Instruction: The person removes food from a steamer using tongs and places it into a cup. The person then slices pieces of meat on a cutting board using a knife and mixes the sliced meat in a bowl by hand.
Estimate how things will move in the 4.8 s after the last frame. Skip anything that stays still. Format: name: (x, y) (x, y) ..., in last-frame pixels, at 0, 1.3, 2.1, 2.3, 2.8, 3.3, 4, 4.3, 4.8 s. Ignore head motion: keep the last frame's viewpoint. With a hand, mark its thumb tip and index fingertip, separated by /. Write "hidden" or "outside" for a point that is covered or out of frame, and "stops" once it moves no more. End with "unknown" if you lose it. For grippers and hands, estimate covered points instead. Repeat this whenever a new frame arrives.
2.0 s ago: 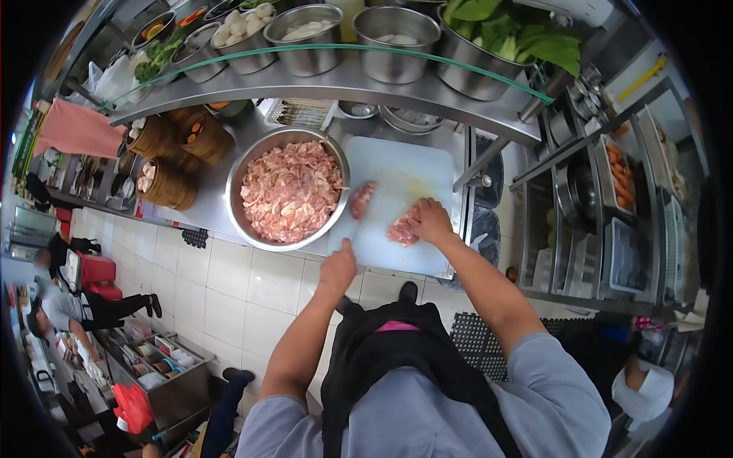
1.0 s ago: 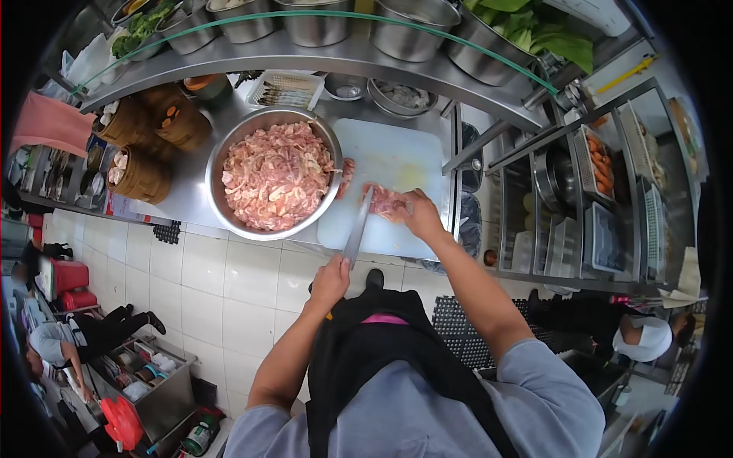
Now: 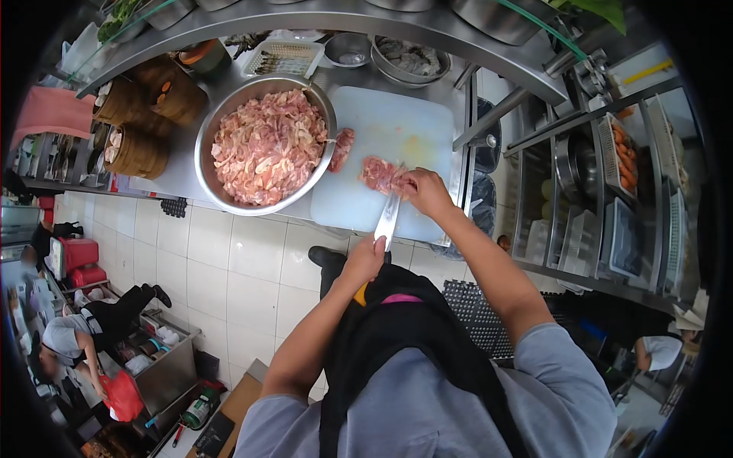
kitchen knife with yellow handle: (386, 222) (351, 216) (400, 192) (395, 220) (345, 223) (360, 213) (355, 208) (365, 205) (351, 209)
large piece of raw meat with skin: (384, 176) (397, 164) (396, 162) (397, 164) (390, 161) (411, 181) (407, 177) stops
left hand: (383, 238)/(379, 247) (345, 240)/(341, 248) (396, 208)/(387, 211) (391, 239)/(383, 249) (344, 246)/(340, 259) (356, 242)/(349, 244) (347, 239)/(339, 237) (359, 235)/(352, 229) (346, 244)/(339, 235)
right hand: (407, 183)/(403, 180) (401, 150)/(400, 142) (421, 176)/(420, 171) (424, 177)/(423, 173) (397, 165)/(403, 164) (429, 177)/(430, 173) (392, 175)/(388, 172) stops

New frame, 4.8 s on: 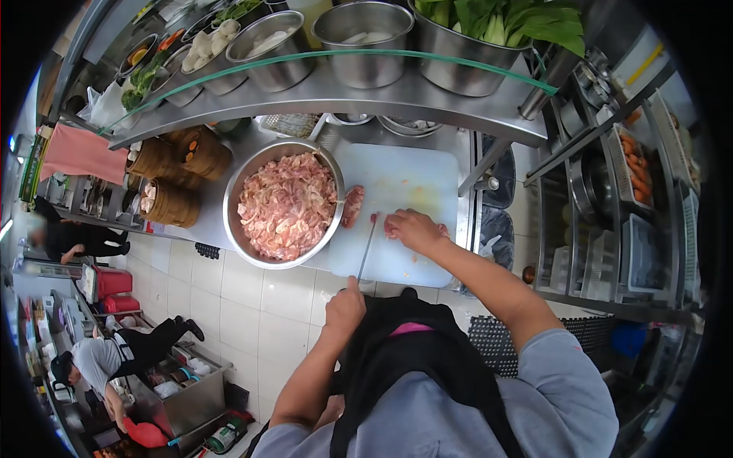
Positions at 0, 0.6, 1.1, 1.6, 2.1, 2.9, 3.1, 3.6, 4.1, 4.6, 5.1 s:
kitchen knife with yellow handle: (363, 261) (373, 263) (383, 242) (380, 258) (371, 261) (383, 260) (392, 237) (386, 258) (375, 259) (391, 252) (399, 240)
left hand: (359, 292)/(352, 285) (364, 288)/(358, 282) (378, 270)/(370, 263) (371, 286)/(368, 278) (366, 290)/(359, 283) (374, 286)/(369, 279) (382, 267)/(377, 260) (374, 285)/(369, 275) (367, 288)/(362, 283) (381, 278)/(376, 271) (389, 269)/(385, 260)
right hand: (397, 229)/(393, 224) (396, 231)/(395, 225) (395, 230)/(395, 225) (397, 231)/(395, 225) (403, 229)/(400, 226) (406, 231)/(404, 228) (404, 232)/(403, 231) (407, 235)/(405, 232) (412, 236)/(413, 231) (408, 238)/(408, 233) (409, 234)/(407, 229)

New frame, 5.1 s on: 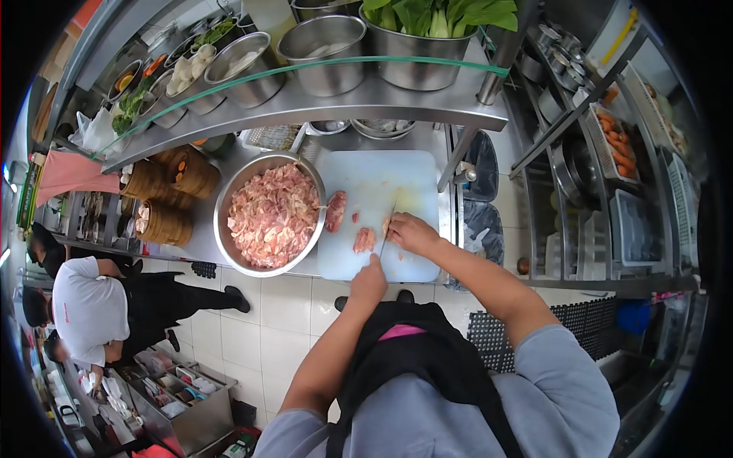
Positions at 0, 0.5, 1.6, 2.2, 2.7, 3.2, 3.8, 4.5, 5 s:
kitchen knife with yellow handle: (384, 239) (366, 258) (391, 236) (388, 256) (377, 263) (400, 232) (388, 255) (386, 272) (367, 259)
left hand: (376, 268)/(372, 260) (361, 286)/(355, 281) (383, 269)/(379, 261) (378, 282)/(374, 274) (369, 289)/(364, 283) (389, 259)/(385, 251) (373, 281)/(369, 275) (372, 299)/(370, 289) (358, 281)/(356, 276)
right hand: (392, 233)/(390, 228) (396, 233)/(396, 229) (397, 237)/(400, 232) (406, 233)/(407, 226) (407, 234)/(408, 228) (407, 236)/(408, 232) (408, 237)/(410, 233) (412, 229)/(420, 223) (399, 220)/(395, 215)

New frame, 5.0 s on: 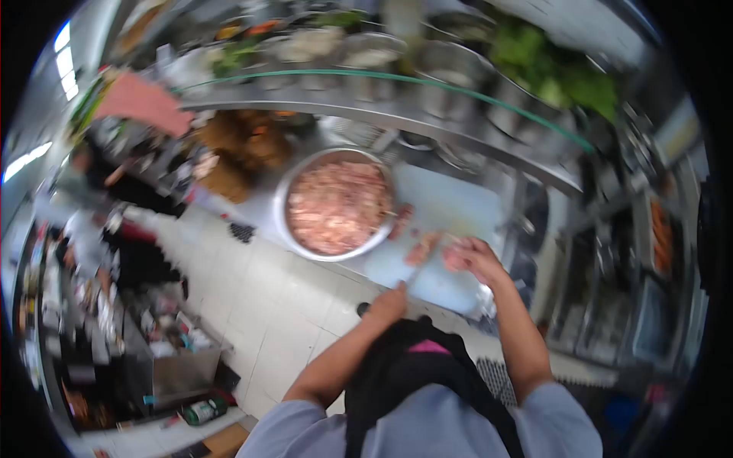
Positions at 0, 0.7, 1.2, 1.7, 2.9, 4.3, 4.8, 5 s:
kitchen knife with yellow handle: (413, 275) (434, 279) (420, 286) (426, 283) (439, 277) (439, 272) (420, 269) (429, 275)
left hand: (399, 292)/(398, 287) (419, 297)/(415, 292) (405, 301)/(400, 297) (407, 305)/(405, 299) (425, 299)/(421, 292) (421, 289)/(418, 283) (409, 292)/(403, 289) (412, 296)/(405, 292)
right hand: (457, 248)/(454, 242) (451, 264)/(453, 260) (455, 265)/(455, 262) (453, 265)/(454, 262) (463, 262)/(462, 258) (467, 255)/(470, 258) (465, 249)/(468, 245) (461, 260)/(462, 254)

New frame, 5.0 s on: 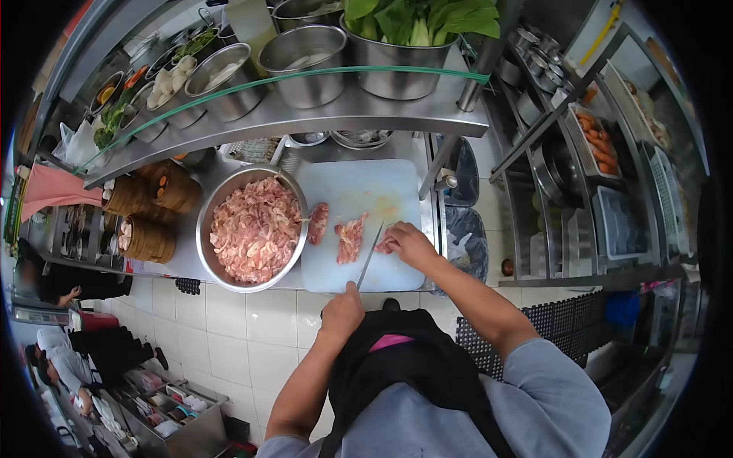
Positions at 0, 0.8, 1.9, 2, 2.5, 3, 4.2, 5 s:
kitchen knife with yellow handle: (365, 266) (366, 263) (380, 255) (382, 245) (362, 268) (379, 257) (344, 260) (330, 266)
large piece of raw meat with skin: (391, 244) (393, 239) (388, 238) (388, 237) (394, 239) (389, 240) (370, 243) (357, 246)
left hand: (356, 293)/(348, 291) (360, 290)/(351, 287) (372, 280)/(366, 274) (375, 270)/(369, 265) (358, 293)/(351, 290) (371, 280)/(365, 277) (342, 288)/(336, 282) (325, 285)/(321, 281)
right hand: (392, 239)/(391, 233) (395, 239)/(395, 235) (394, 241)/(393, 239) (394, 241)/(393, 240) (396, 240)/(398, 231) (394, 247)/(390, 246) (367, 238)/(372, 215) (345, 234)/(341, 231)

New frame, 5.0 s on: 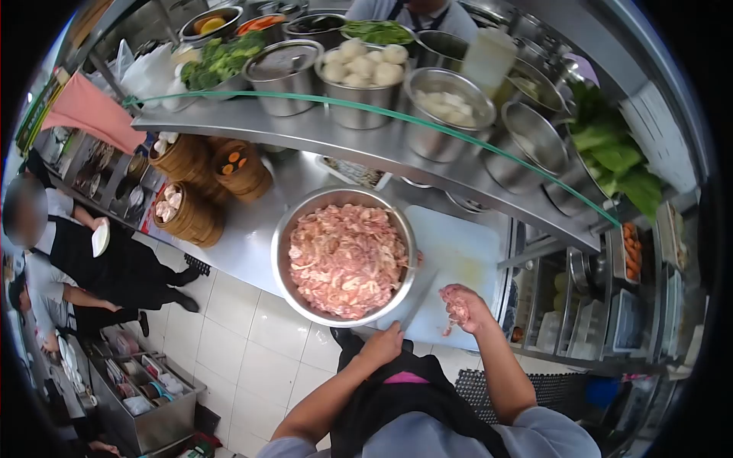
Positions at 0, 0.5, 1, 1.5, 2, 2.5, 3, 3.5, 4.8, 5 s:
kitchen knife with yellow handle: (411, 314) (403, 320) (399, 310) (397, 317) (395, 324) (393, 341) (395, 337) (393, 336) (426, 336) (431, 332)
small oblong piece of raw meat: (419, 260) (419, 260) (419, 260) (435, 239) (418, 276) (446, 301) (443, 304) (445, 307) (446, 298) (444, 295)
left hand: (402, 331)/(397, 325) (396, 332)/(393, 324) (385, 327)/(383, 312) (386, 329)/(381, 325) (377, 343)/(376, 334) (391, 364)/(384, 362) (396, 359)/(391, 357) (396, 358)/(389, 353) (421, 354)/(415, 362) (428, 349)/(422, 359)
right hand: (448, 293)/(443, 288) (411, 271)/(412, 258) (439, 302)/(441, 299) (426, 242)/(428, 235) (412, 278)/(412, 270) (458, 297)/(460, 293) (435, 298)/(442, 296) (453, 303)/(454, 296) (448, 291)/(450, 269) (446, 291)/(449, 268)

